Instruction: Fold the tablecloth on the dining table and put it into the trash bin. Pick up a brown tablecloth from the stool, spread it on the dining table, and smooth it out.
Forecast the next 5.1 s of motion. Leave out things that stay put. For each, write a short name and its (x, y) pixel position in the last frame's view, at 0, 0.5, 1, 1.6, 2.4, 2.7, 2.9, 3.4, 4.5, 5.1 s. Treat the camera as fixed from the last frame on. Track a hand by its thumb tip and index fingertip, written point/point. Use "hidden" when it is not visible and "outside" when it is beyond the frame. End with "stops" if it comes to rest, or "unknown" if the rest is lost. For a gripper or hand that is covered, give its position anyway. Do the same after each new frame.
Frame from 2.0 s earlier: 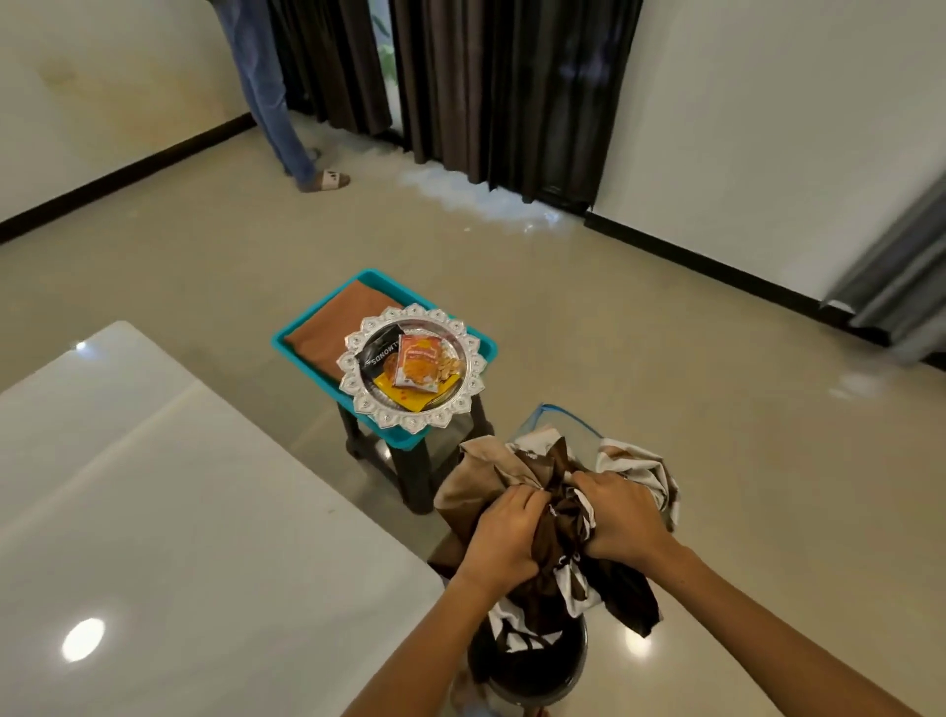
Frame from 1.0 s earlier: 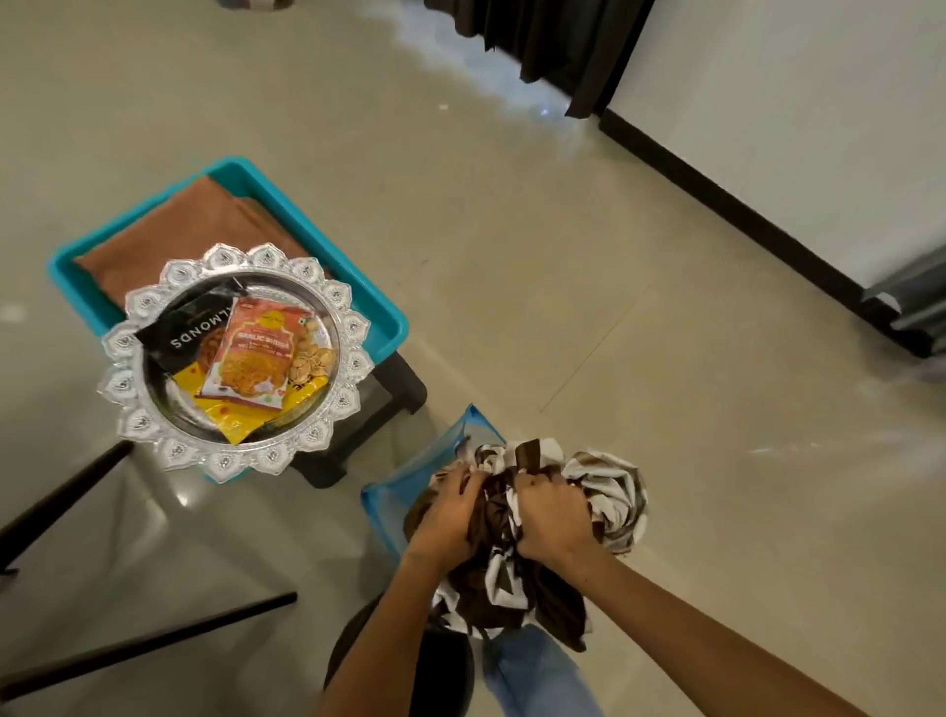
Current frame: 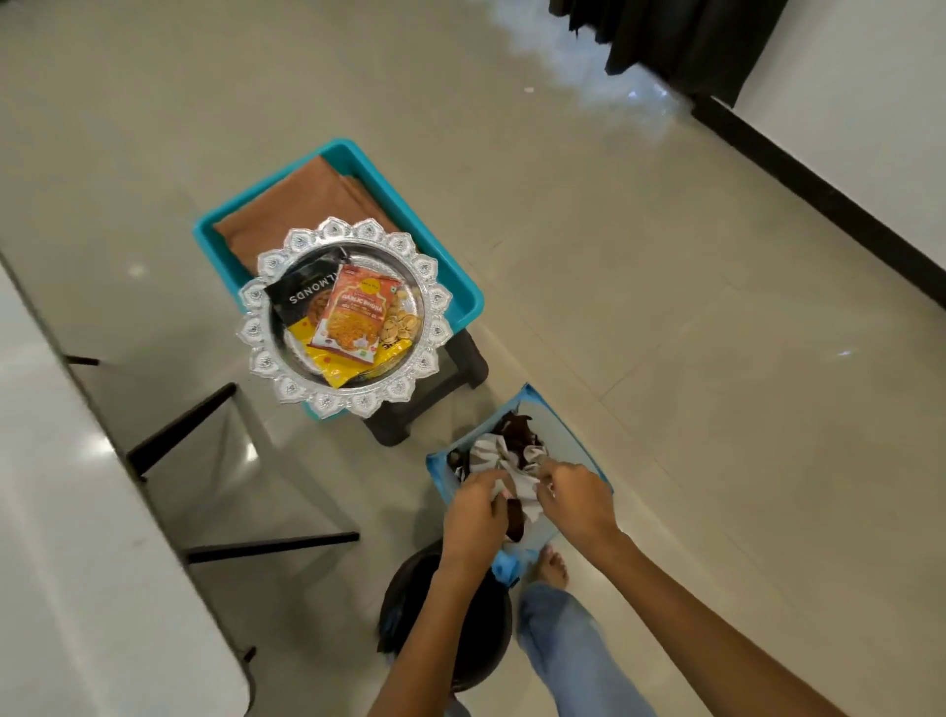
brown and white patterned tablecloth: (506, 466) (407, 545) (407, 545) (407, 545) hidden hidden hidden hidden hidden hidden
plain orange-brown tablecloth: (293, 210) (293, 210) (293, 210) (293, 210) (293, 210) (293, 210) (293, 210) (289, 234) (267, 214) (218, 173)
left hand: (501, 488)/(506, 480) (130, 624)/(154, 573) outside outside (151, 252)/(161, 250) (188, 237)/(192, 231) (218, 244)/(225, 237) (240, 257)/(251, 252) (212, 228)/(218, 222) (176, 201)/(192, 207)
right hand: (537, 477)/(538, 473) (219, 540)/(238, 521) outside outside (192, 210)/(206, 220) (274, 216)/(288, 214) (295, 224)/(326, 192) (303, 236)/(345, 176) (286, 213)/(313, 194) (224, 164)/(234, 130)

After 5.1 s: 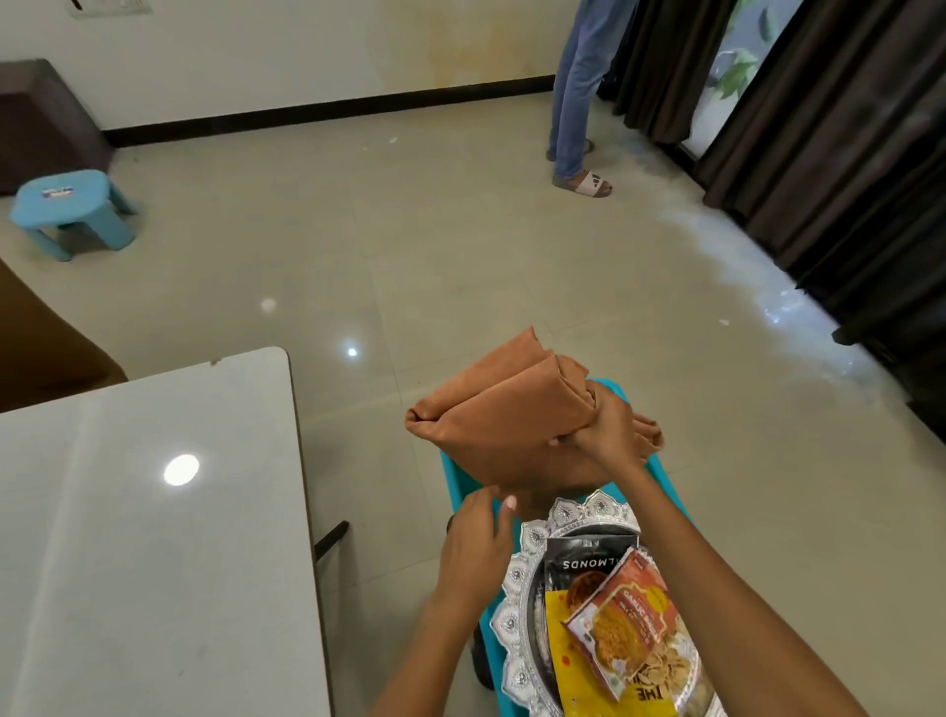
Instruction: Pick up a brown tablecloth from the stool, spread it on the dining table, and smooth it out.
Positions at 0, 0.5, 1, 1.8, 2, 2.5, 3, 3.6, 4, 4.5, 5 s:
plain orange-brown tablecloth: (520, 421) (447, 397) hidden hidden hidden hidden hidden hidden outside outside outside
left hand: (513, 489)/(511, 482) (367, 412)/(381, 386) unknown
right hand: (550, 436)/(571, 402) (476, 448)/(490, 378) unknown

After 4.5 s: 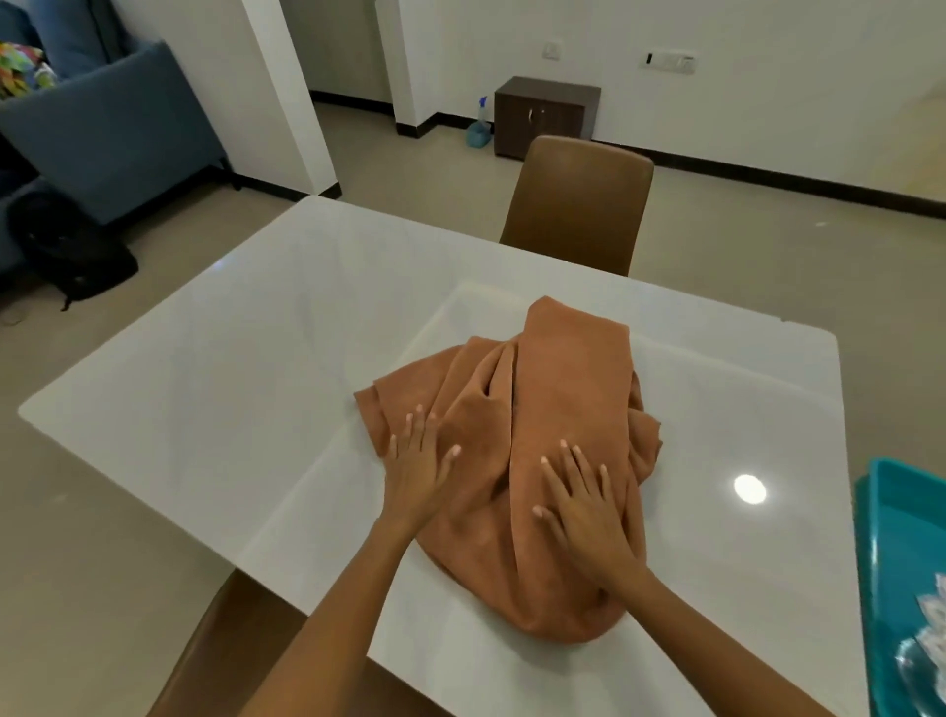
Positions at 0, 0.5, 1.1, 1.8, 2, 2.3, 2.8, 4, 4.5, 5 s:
plain orange-brown tablecloth: (510, 466) (504, 454) (475, 451) (491, 466) (487, 451) (467, 421) (456, 402) (462, 407) (461, 389) (443, 369)
left hand: (456, 442)/(429, 408) (434, 394)/(429, 369) (366, 405)/(361, 386) (473, 375)/(466, 350) (448, 360)/(442, 340) (388, 338)/(374, 328) (452, 349)/(435, 332) (387, 402)/(365, 388) (453, 381)/(436, 364) (532, 448)/(528, 405)
right hand: (539, 502)/(549, 465) (546, 495)/(557, 458) (552, 484)/(570, 459) (574, 399)/(591, 376) (598, 398)/(623, 382) (575, 374)/(613, 362) (598, 379)/(642, 370) (689, 397)/(744, 395) (562, 434)/(581, 411) (607, 474)/(594, 460)

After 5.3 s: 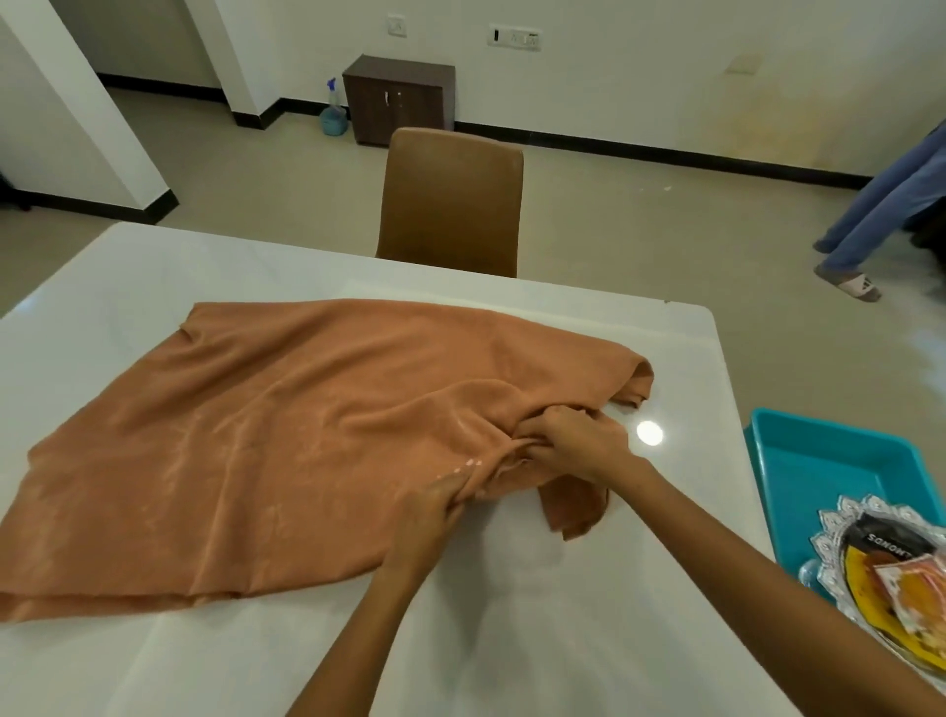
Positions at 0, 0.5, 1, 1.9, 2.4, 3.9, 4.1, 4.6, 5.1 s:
plain orange-brown tablecloth: (325, 444) (323, 448) (339, 459) (356, 467) (383, 460) (401, 450) (390, 460) (358, 465) (359, 472)
left hand: (469, 492)/(479, 459) (458, 474)/(462, 496) (450, 480)/(466, 481) (552, 570)/(553, 547) (597, 492)/(565, 452) (559, 453)/(567, 453) (544, 443)/(545, 444) (483, 441)/(475, 441) (537, 467)/(524, 454)
right hand: (507, 446)/(512, 432) (616, 417)/(608, 391) (641, 553)/(650, 534) (583, 513)/(584, 510) (593, 485)/(587, 454) (584, 466)/(580, 439) (586, 446)/(581, 435) (576, 440)/(543, 422) (557, 398)/(534, 392)

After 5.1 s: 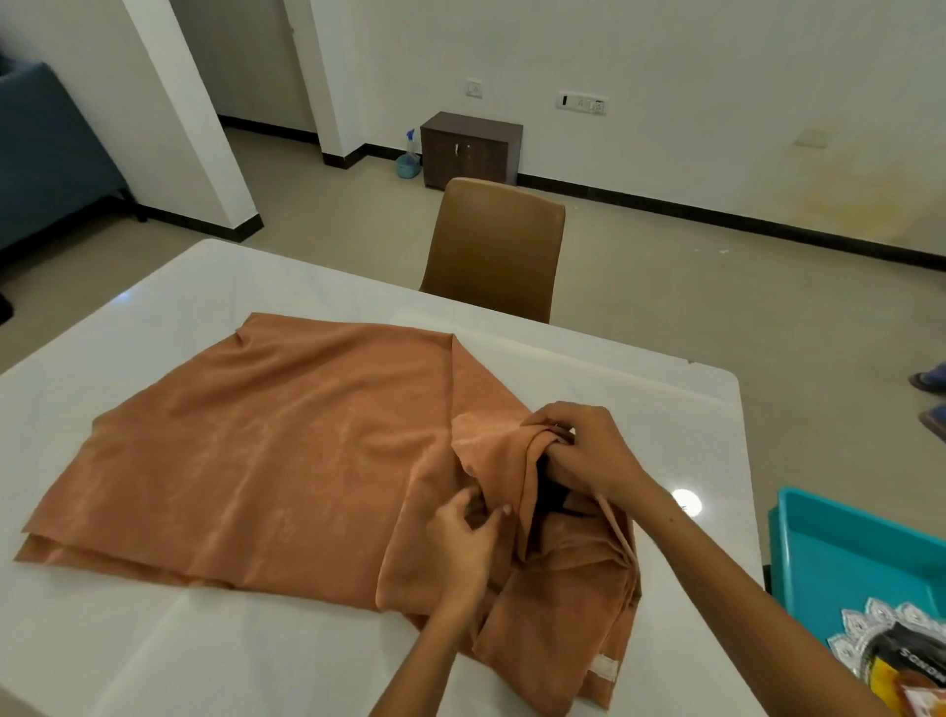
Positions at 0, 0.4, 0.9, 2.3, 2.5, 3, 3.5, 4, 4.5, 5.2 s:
plain orange-brown tablecloth: (347, 476) (366, 463) (366, 469) (375, 475) (377, 464) (373, 405) (401, 449) (407, 457) (377, 482) (375, 494)
left hand: (514, 500)/(504, 486) (486, 593)/(466, 562) (443, 547)/(428, 555) (325, 597)/(332, 540) (338, 582)/(343, 528) (377, 503)/(375, 459) (467, 523)/(445, 486) (456, 592)/(454, 541) (402, 604)/(383, 565) (352, 645)/(366, 584)
right hand: (541, 436)/(521, 427) (566, 507)/(582, 480) (562, 586)/(550, 574) (474, 621)/(507, 558) (508, 570)/(514, 534) (527, 411)/(528, 415) (560, 510)/(557, 556) (506, 605)/(538, 573) (568, 578)/(619, 551) (662, 647)/(698, 616)

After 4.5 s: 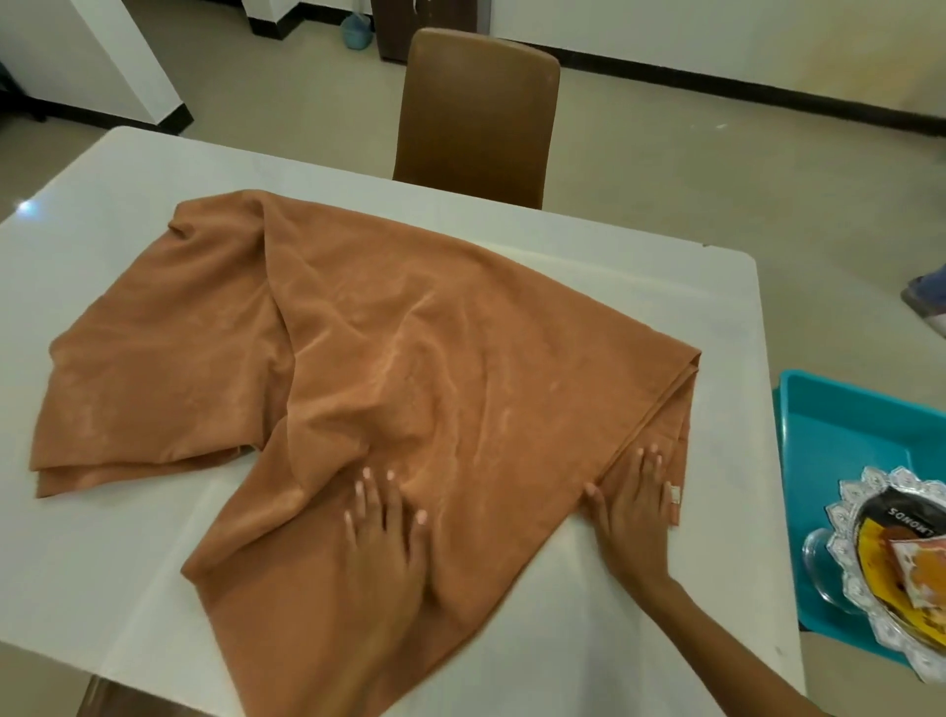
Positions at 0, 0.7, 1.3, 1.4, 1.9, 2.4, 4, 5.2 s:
plain orange-brown tablecloth: (377, 399) (376, 411) (371, 423) (383, 429) (369, 424) (325, 367) (318, 359) (340, 393)
left hand: (420, 518)/(394, 482) (373, 561)/(379, 502) (383, 556)/(335, 539) (393, 558)/(349, 528) (256, 479)/(200, 457) (94, 410)/(35, 443) (285, 362)/(254, 367) (356, 462)/(322, 437)
right hand: (592, 478)/(640, 447) (684, 532)/(714, 500) (522, 459)/(529, 415) (533, 463)/(538, 419) (469, 412)/(486, 395) (315, 371)/(327, 336) (431, 376)/(447, 354) (528, 482)/(534, 441)

